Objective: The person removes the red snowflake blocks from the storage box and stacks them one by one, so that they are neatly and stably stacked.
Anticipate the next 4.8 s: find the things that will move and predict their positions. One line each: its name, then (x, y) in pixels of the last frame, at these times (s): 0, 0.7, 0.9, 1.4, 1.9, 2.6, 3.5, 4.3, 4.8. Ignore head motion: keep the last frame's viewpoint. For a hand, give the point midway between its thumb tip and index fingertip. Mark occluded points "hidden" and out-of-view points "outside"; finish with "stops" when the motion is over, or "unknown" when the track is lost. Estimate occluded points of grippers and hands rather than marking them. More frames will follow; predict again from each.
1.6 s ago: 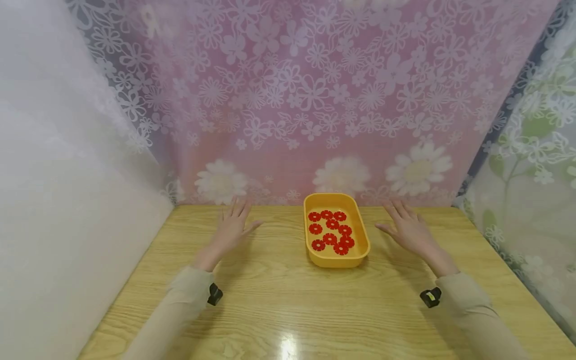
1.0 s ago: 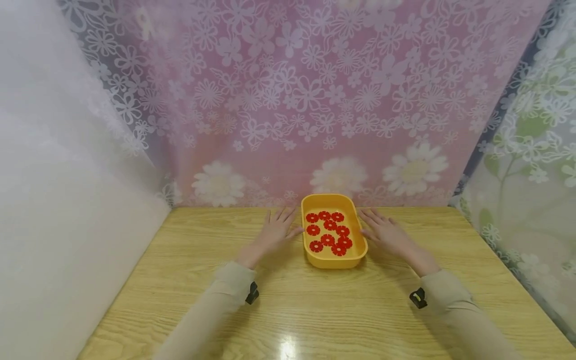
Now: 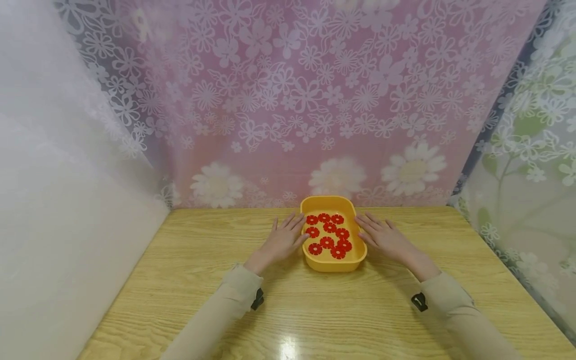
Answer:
yellow plastic storage box: (333, 234) (334, 239) (334, 241) (333, 245) (333, 250) (335, 259) (336, 268) stops
right hand: (363, 227) (363, 232) (363, 233) (364, 237) (365, 243) (367, 252) unknown

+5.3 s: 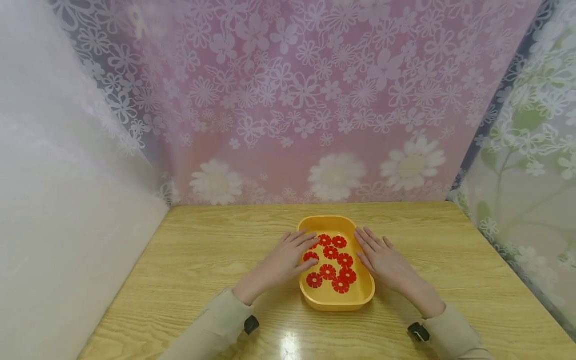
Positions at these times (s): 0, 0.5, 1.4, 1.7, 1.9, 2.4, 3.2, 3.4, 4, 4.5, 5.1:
red snowflake block: (328, 272) (328, 272) (328, 270) (329, 265) (327, 258) (310, 241) (271, 235) (263, 237) (254, 250) (255, 255) (256, 256)
left hand: (326, 249) (340, 264) (337, 275) (339, 270) (338, 263) (320, 242) (282, 235) (274, 237) (264, 252) (265, 256) (265, 248)

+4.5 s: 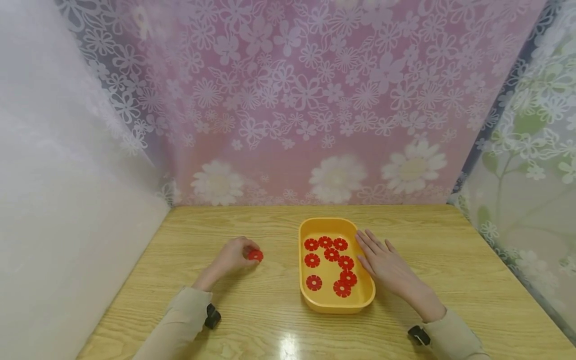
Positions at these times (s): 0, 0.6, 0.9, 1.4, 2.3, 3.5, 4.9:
red snowflake block: (348, 277) (348, 277) (348, 277) (348, 277) (348, 277) (348, 278) (333, 255)
left hand: (265, 256) (266, 248) (265, 239) (282, 240) (342, 251) (357, 279) (342, 258)

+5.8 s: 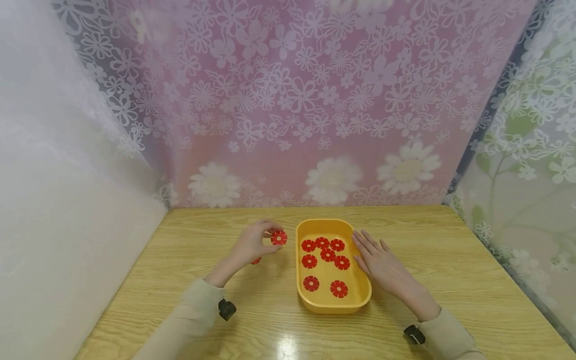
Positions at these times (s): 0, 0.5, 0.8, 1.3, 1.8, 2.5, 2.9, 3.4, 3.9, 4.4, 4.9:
red snowflake block: (279, 238) (259, 241) (254, 248) (253, 255) stops
left hand: (289, 239) (269, 242) (265, 248) (262, 256) (263, 256) (263, 257) (264, 257) (259, 237) (274, 227) (308, 228) (339, 257)

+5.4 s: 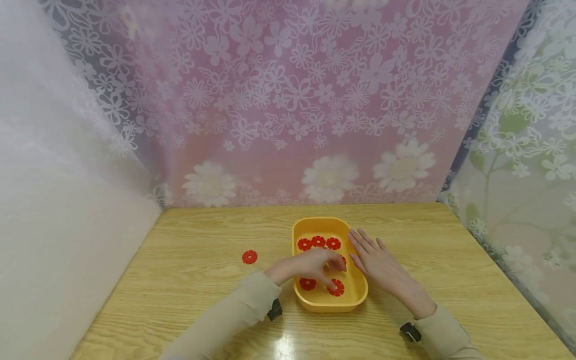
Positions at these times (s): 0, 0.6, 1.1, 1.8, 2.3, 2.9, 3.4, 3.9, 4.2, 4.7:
red snowflake block: (336, 288) (336, 290) (334, 278) (322, 252) (301, 239) (268, 236) (254, 242) (249, 254) stops
left hand: (346, 279) (344, 289) (342, 281) (330, 252) (310, 239) (279, 236) (263, 242) (258, 252) stops

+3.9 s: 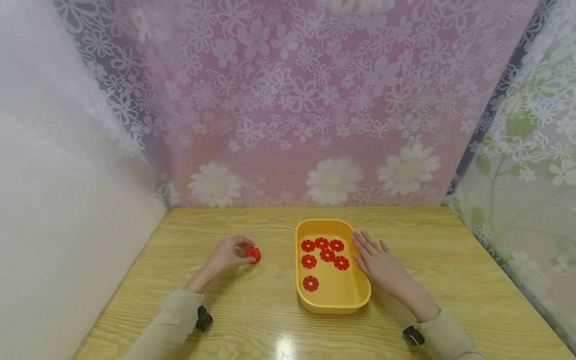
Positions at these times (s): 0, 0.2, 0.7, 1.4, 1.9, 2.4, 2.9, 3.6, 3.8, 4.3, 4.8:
left hand: (261, 252) (261, 254) (261, 256) (261, 253) (265, 236) (288, 229) (319, 240) (328, 277) (324, 283) (321, 285) (324, 281)

